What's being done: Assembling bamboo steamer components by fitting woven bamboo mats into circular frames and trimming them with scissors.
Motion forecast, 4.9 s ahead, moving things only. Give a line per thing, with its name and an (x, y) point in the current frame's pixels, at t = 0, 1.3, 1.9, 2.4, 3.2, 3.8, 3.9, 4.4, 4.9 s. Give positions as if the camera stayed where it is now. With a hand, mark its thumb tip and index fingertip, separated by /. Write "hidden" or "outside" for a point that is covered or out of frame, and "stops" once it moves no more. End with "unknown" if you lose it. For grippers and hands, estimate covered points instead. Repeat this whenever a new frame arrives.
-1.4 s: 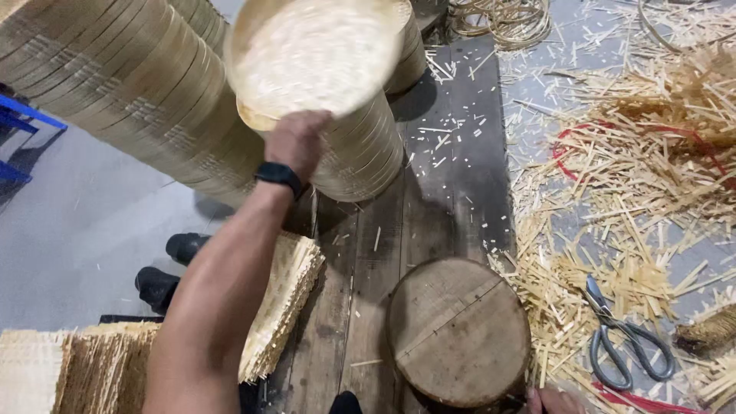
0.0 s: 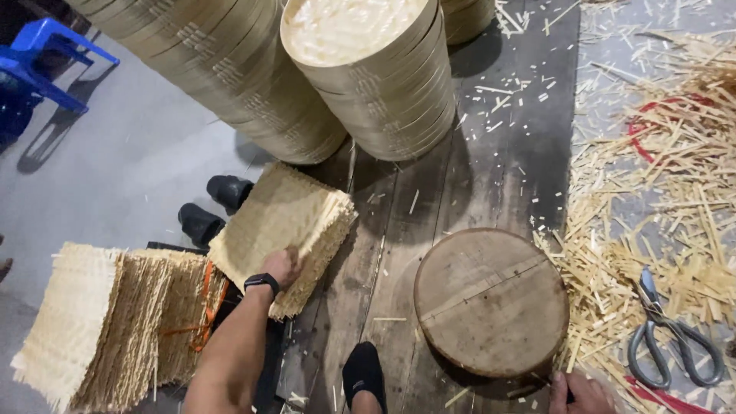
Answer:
woven bamboo mat: (276, 228) (493, 300) (499, 297) (494, 295) (495, 299) (489, 304) (492, 297) (486, 290) (494, 291)
left hand: (307, 262)/(297, 255) (414, 283)/(407, 280) (428, 302)/(428, 296) (425, 290)/(412, 285) (422, 286)/(412, 279) (488, 371)/(502, 300) (480, 355)/(497, 299) (479, 361)/(493, 296) (502, 321)/(504, 255)
right hand: (558, 376)/(563, 384) (564, 331)/(568, 329) (483, 325)/(487, 286) (485, 329)/(491, 292) (486, 331)/(493, 292) (583, 320)/(591, 300) outside outside unknown

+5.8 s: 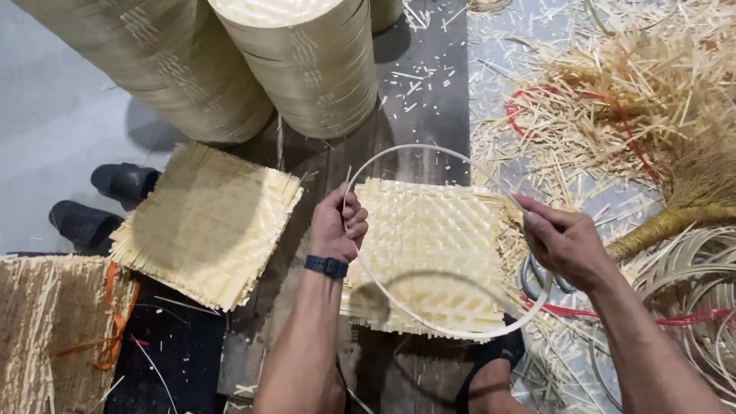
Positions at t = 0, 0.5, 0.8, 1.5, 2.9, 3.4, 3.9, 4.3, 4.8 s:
thin bamboo hoop: (446, 241) (441, 242) (437, 262) (416, 255) (415, 259) (424, 275) (420, 283) (419, 277) (417, 261)
left hand: (345, 185)/(347, 202) (359, 193)/(362, 215) (357, 194)/(345, 216) (348, 254)/(342, 242) (382, 211)/(377, 195) (421, 198)/(415, 188) (414, 203)/(409, 208) (413, 194)/(407, 198) (422, 186)/(420, 186)
right hand: (529, 216)/(516, 199) (536, 207)/(505, 219) (523, 208)/(528, 235) (482, 257)/(484, 234) (439, 260)/(459, 240) (392, 320)/(391, 282) (424, 199)/(423, 201) (422, 194)/(428, 195) (423, 191)/(429, 176)

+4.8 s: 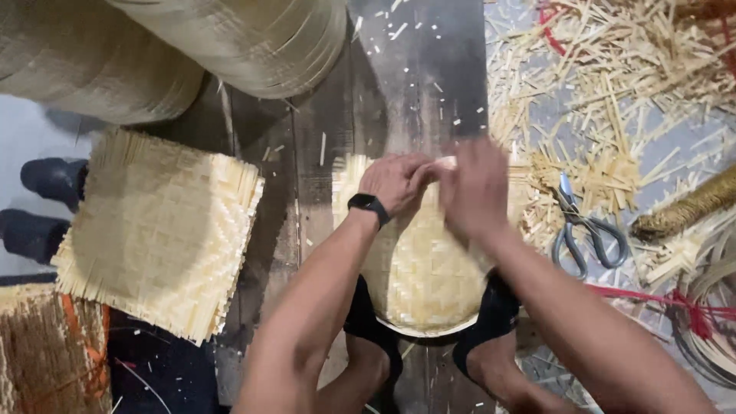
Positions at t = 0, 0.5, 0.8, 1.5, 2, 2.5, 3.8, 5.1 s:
woven bamboo mat: (428, 253) (442, 253) (435, 255) (433, 251) (421, 255) (417, 238) (436, 256) (417, 256)
thin bamboo hoop: (429, 253) (439, 257) (434, 257) (433, 252) (421, 257) (417, 242) (436, 256) (415, 256)
round wooden mold: hidden hidden hidden hidden hidden hidden (444, 262) (420, 262)
metal scissors: (580, 224) (580, 224) (580, 224) (580, 224) (580, 224) (580, 224) (572, 224) (513, 261)
left hand: (433, 164)/(431, 158) (435, 159)/(429, 164) (437, 167)/(423, 179) (384, 160)/(373, 152) (349, 188)/(354, 194) (315, 236)/(316, 246) (455, 233)/(394, 207) (467, 282)/(454, 225)
right hand: (435, 175)/(442, 151) (398, 326)/(398, 287) (470, 190)/(472, 184) (430, 160)/(439, 162) (441, 171)/(447, 162) (703, 314)/(683, 305) (563, 252)/(591, 242) (513, 279)/(538, 259)

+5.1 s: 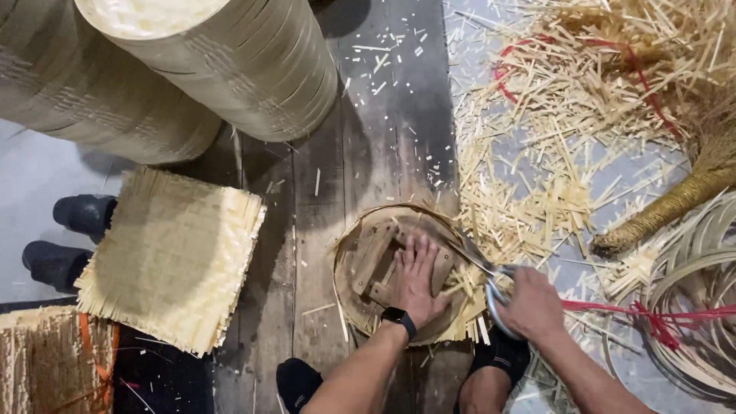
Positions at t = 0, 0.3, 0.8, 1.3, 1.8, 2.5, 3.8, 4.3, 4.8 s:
metal scissors: (490, 274) (496, 259) (492, 245) (487, 248) (479, 242) (495, 243) stops
left hand: (448, 293)/(432, 240) (442, 296)/(431, 241) (437, 308)/(439, 253) (453, 279)/(402, 250) (449, 304)/(416, 254) (420, 331)/(423, 276) (435, 316)/(424, 249) (428, 324)/(422, 262) (447, 294)/(406, 253)
right hand: (493, 291)/(516, 272) (502, 277)/(520, 268) (486, 265)/(505, 257) (491, 260)/(511, 257) (474, 253)/(500, 243) (503, 258)/(513, 245) (498, 251)/(511, 245) (505, 260)/(516, 265) (490, 264)/(516, 260)

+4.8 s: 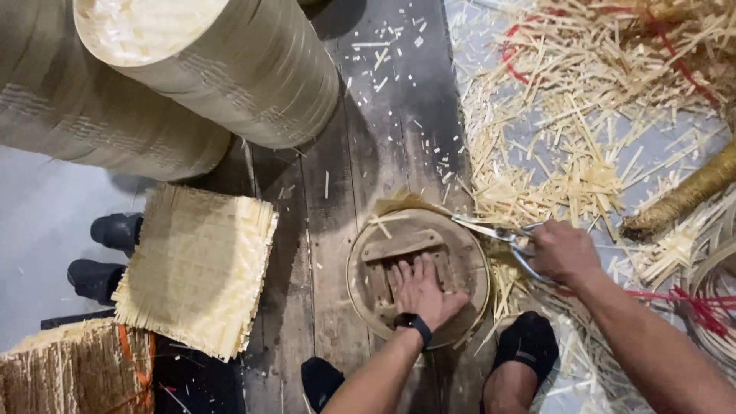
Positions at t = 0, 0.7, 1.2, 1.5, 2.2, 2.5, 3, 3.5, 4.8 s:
metal scissors: (508, 237) (482, 225) (494, 217) (504, 242) (503, 240) (492, 228) (571, 258) (601, 173) (578, 224)
left hand: (464, 292)/(420, 252) (457, 320)/(433, 263) (435, 326)/(440, 273) (429, 323)/(441, 280) (408, 317)/(439, 296) (408, 336)/(443, 299) (432, 327)/(426, 303) (432, 301)/(419, 278) (384, 223)/(377, 223)
right hand: (510, 259)/(538, 253) (487, 239)/(513, 231) (512, 235)/(531, 228) (508, 259)/(534, 256) (511, 255)/(523, 248) (497, 242)/(511, 224) (570, 277)/(581, 272) (566, 186)/(599, 199) (480, 302)/(486, 303)

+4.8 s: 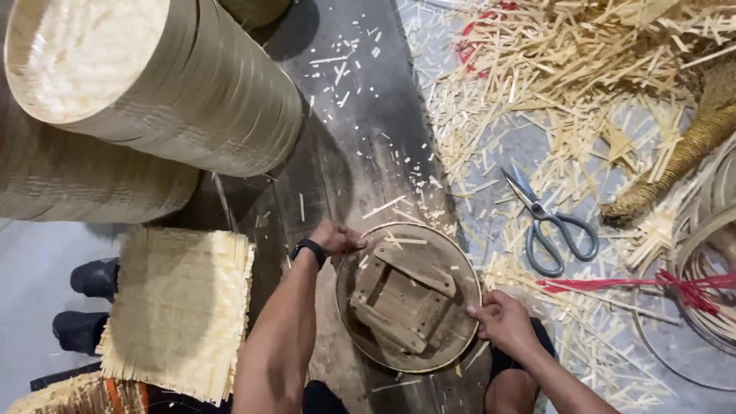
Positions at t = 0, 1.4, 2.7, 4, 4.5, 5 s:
woven bamboo mat: hidden hidden (384, 274) (95, 27) (100, 36) (100, 36)
thin bamboo hoop: (408, 297) (411, 275) (384, 274) (97, 29) (102, 37) (102, 37)
round wooden mold: (406, 298) (410, 272) (411, 290) stops
left hand: (363, 241)/(357, 241) (396, 331)/(395, 331) (317, 219)/(312, 226) (156, 97)/(158, 71) (182, 123)/(132, 86) (255, 320)/(241, 325)
right hand: (470, 309)/(476, 309) (474, 290)/(490, 283) (503, 311)/(487, 314) unknown

